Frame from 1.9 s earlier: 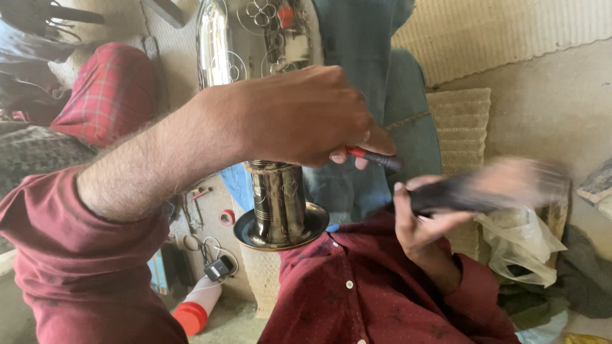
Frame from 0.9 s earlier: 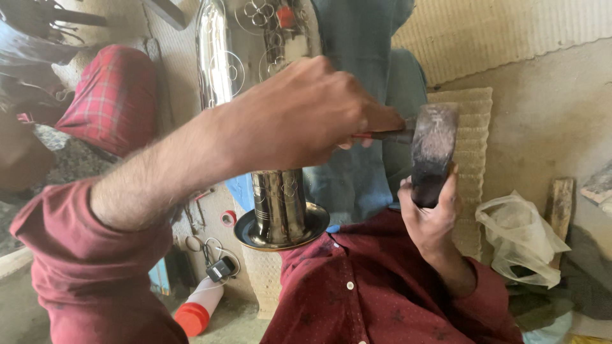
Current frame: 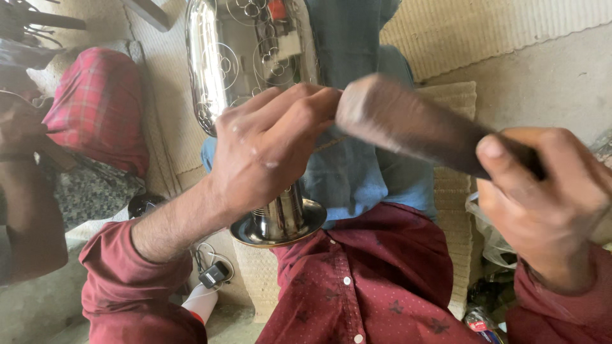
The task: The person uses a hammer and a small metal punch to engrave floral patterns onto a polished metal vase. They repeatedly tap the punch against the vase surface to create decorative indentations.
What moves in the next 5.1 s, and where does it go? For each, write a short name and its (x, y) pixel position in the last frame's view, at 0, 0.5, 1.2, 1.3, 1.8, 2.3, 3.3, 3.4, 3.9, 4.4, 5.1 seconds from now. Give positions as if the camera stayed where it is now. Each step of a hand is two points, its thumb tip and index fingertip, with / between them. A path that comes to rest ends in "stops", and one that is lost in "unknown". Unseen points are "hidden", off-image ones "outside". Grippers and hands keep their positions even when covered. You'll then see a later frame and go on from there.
dark wooden mallet stick: (435, 132) (459, 130) (446, 118) (464, 117) (456, 135) (508, 154) outside outside outside (404, 55) (537, 98)
metal punch with red band: (337, 116) (353, 123) (292, 103) (282, 100) (345, 97) (347, 112) (303, 84) (301, 84) (290, 98) (280, 109) (337, 90)
left hand: (326, 121)/(327, 105) (337, 123)/(378, 103) (273, 159)/(325, 144) (298, 116)/(317, 66) (344, 123)/(396, 55) (339, 136)/(401, 92) (307, 105)/(301, 27) (312, 98)/(298, 16) (302, 110)/(275, 53) (294, 107)/(252, 78) (338, 110)/(365, 36)
right hand: (495, 163)/(505, 149) (460, 171)/(506, 143) (414, 175)/(439, 135) (415, 177)/(448, 143) (409, 177)/(437, 156) (450, 162)/(524, 132) (473, 85)/(489, 32) (470, 73)/(484, 55) (489, 52)/outside (478, 63)/(421, 11) (472, 118)/(504, 98)

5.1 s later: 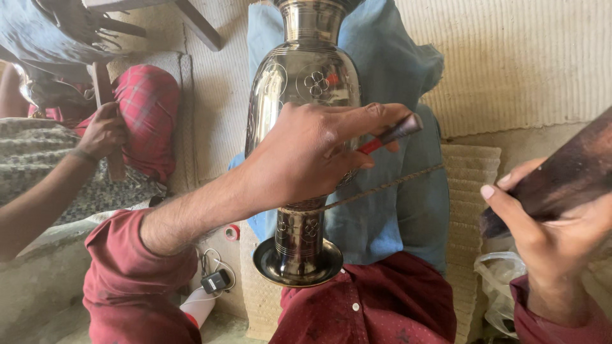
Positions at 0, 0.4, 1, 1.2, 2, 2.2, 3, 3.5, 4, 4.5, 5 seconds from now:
dark wooden mallet stick: (559, 179) (490, 169) (472, 202) (471, 194) (566, 116) (577, 109) (421, 126) (440, 131) (589, 176) (569, 187) (477, 182)
metal punch with red band: (371, 146) (379, 158) (385, 183) (380, 179) (350, 152) (344, 152) (328, 151) (319, 150) (354, 149) (370, 157) (382, 167)
left hand: (368, 162)/(406, 108) (370, 170)/(427, 130) (375, 199)/(437, 178) (382, 195)/(437, 175) (347, 156)/(373, 121) (340, 154)/(359, 125) (311, 164)/(293, 151) (322, 151)/(303, 117) (354, 156)/(372, 117) (364, 163)/(403, 134) (377, 187)/(427, 151)
right hand: (493, 183)/(527, 172) (452, 207)/(489, 172) (431, 214)/(459, 200) (443, 216)/(469, 204) (498, 171)/(524, 150) (512, 162)/(523, 174) (554, 182)/(475, 135) (519, 172)/(497, 109) (515, 181)/(539, 178) (495, 194)/(566, 151) (455, 212)/(482, 200)

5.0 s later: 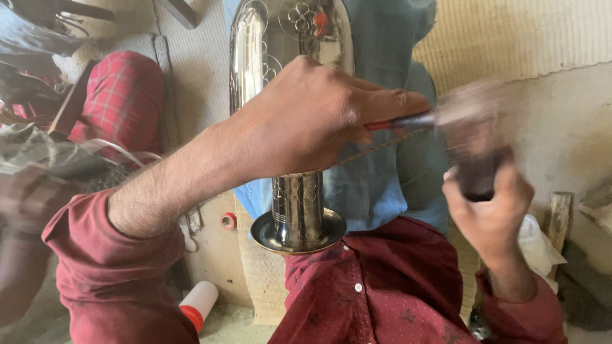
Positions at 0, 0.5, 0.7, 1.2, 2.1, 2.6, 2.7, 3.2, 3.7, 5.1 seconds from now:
dark wooden mallet stick: (475, 141) (520, 160) (520, 138) (507, 104) (413, 181) (417, 140) (434, 129) (468, 93) (495, 115) (508, 211)
metal punch with red band: (380, 125) (384, 138) (392, 129) (350, 109) (272, 142) (298, 130) (304, 128) (334, 114) (362, 121) (383, 124)
left hand: (375, 148)/(426, 101) (384, 155)/(439, 126) (377, 139)/(428, 107) (337, 118)/(359, 87) (304, 177)/(289, 139) (313, 137)/(257, 119) (320, 119)/(302, 94) (341, 121)/(342, 96) (336, 118)/(387, 103) (375, 133)/(414, 109)
right hand: (454, 175)/(482, 158) (447, 174)/(525, 146) (461, 176)/(514, 146) (494, 145)/(534, 95) (524, 169)/(451, 164) (527, 164)/(463, 116) (521, 154)/(486, 100) (504, 143)/(542, 76) (484, 156)/(533, 117) (436, 181)/(503, 171)

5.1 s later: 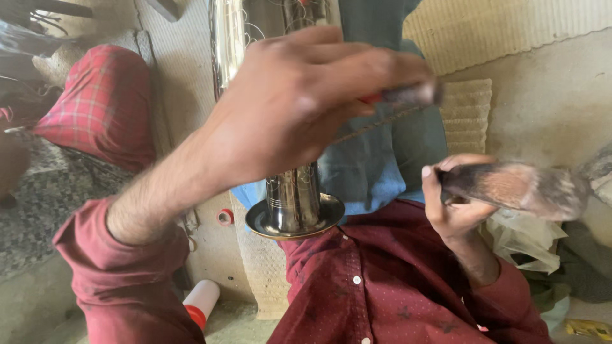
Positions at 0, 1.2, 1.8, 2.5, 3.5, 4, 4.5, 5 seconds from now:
dark wooden mallet stick: (507, 186) (445, 134) (458, 106) (503, 123) (524, 189) (532, 185) (534, 161) (557, 142)
metal punch with red band: (375, 97) hidden (310, 96) (376, 99) hidden hidden (317, 101) (330, 83)
left hand: (368, 109)/(406, 78) (311, 101)/(319, 88) (313, 84)/(288, 79) (331, 99)/(374, 82) outside/(296, 325) outside/(282, 324) (327, 114)/(320, 71) (334, 96)/(342, 47)
right hand: (433, 161)/(501, 145) (522, 160)/(512, 141) (550, 137)/(526, 118) (533, 149)/(541, 124) (445, 144)/(515, 127) (450, 143)/(524, 125) (428, 146)/(474, 112) (463, 165)/(505, 153)

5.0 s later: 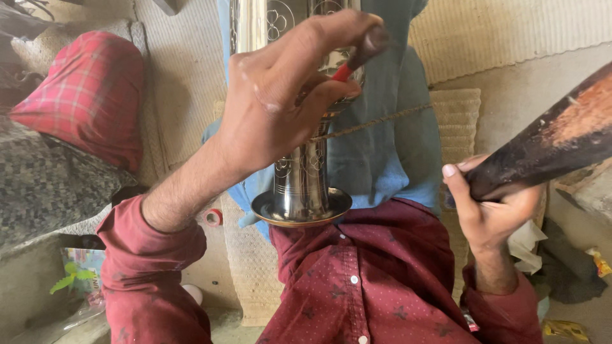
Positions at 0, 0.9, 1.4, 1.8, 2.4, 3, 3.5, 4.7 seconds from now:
dark wooden mallet stick: (540, 148) (486, 107) (517, 164) (503, 178) (466, 162) (480, 150) (475, 122) (460, 143)
metal punch with red band: (342, 74) (379, 93) (391, 127) (383, 135) (381, 134) (380, 129) (382, 100) (388, 122)
left hand: (343, 89)/(361, 36) (362, 107)/(412, 64) (384, 133)/(450, 121) (394, 129)/(425, 143) (382, 132)/(414, 136) (376, 146)/(437, 130) (372, 115)/(432, 82) (376, 120)/(428, 108)
right hand: (454, 168)/(493, 158) (480, 153)/(544, 122) (440, 128)/(486, 116) (430, 123)/(495, 107) (430, 126)/(485, 121) (449, 128)/(527, 132) (437, 131)/(507, 109) (444, 153)/(504, 138)

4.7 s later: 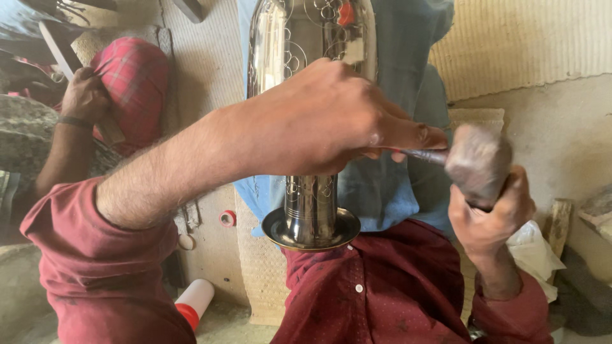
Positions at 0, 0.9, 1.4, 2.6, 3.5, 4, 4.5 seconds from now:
dark wooden mallet stick: (478, 167) (476, 105) (437, 141) (538, 126) (538, 200) (513, 173) (519, 196)
metal punch with red band: (402, 150) (307, 117) hidden (372, 124) (391, 157) (390, 149) (392, 155)
left hand: (390, 146)/(444, 139) (329, 124)/(318, 107) (314, 135)/(294, 107) (363, 134)/(408, 95) (372, 171)/(436, 152) (369, 166)/(442, 149) (377, 172)/(445, 159)
right hand: (461, 174)/(524, 169) (531, 152)/(551, 120) (545, 192)/(506, 146) (488, 170)/(532, 131) (451, 186)/(499, 166) (449, 183)/(540, 158) (452, 183)/(519, 177)

